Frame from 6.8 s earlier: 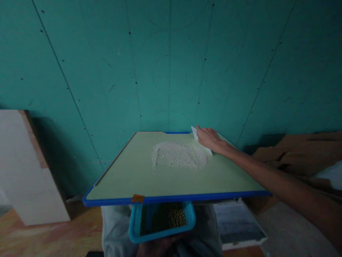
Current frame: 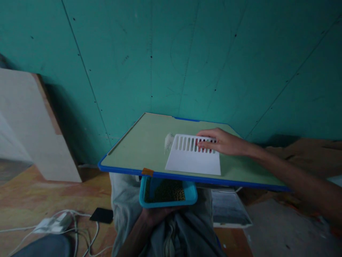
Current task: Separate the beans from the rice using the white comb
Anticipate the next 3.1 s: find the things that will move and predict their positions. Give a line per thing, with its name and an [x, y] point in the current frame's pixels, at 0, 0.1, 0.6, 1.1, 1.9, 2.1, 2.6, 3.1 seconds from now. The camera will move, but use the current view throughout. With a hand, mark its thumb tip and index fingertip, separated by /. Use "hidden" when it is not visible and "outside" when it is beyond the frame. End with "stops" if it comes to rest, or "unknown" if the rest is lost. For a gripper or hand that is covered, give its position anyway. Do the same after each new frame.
white slotted comb scraper: [193, 154] [191, 155] [174, 146] [164, 146] [182, 139] [185, 141] [198, 143] [210, 145]
right hand: [197, 143]/[195, 146] [194, 145]/[192, 147] [179, 136]/[177, 137] [168, 137]/[169, 134] [187, 133]/[186, 127] [190, 135]/[190, 130] [203, 140]/[202, 135] [213, 142]/[213, 137]

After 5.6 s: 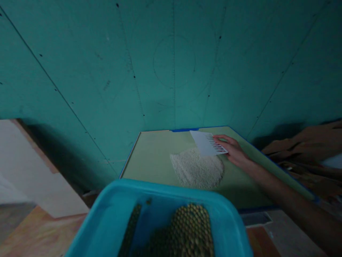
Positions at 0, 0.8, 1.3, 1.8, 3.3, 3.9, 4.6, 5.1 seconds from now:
white slotted comb scraper: [208, 143] [196, 113] [174, 114] [169, 116] [225, 129] [205, 141] [202, 145] [199, 186]
pile of white rice: [198, 168] [198, 168] [198, 168] [198, 168] [198, 168] [202, 168] [201, 167] [204, 165]
right hand: [213, 140]/[214, 138] [202, 107]/[201, 110] [180, 108]/[179, 112] [175, 110]/[175, 114] [224, 124]/[227, 112] [210, 144]/[205, 139] [213, 147]/[207, 146] [207, 184]/[204, 184]

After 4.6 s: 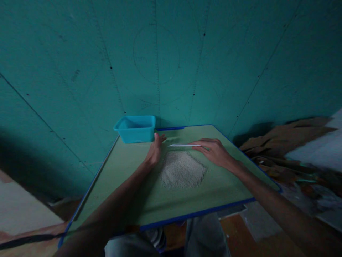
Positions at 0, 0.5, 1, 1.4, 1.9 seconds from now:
white slotted comb scraper: [184, 146] [177, 192] [191, 157] [220, 164] [200, 152]
left hand: [156, 134]/[166, 135] [150, 134]/[163, 136] [154, 135]/[167, 138] [168, 140]/[172, 145] [172, 141]/[179, 145]
right hand: [194, 148]/[190, 147] [186, 190]/[183, 190] [197, 152]/[196, 154] [225, 160]/[224, 157] [204, 149]/[204, 144]

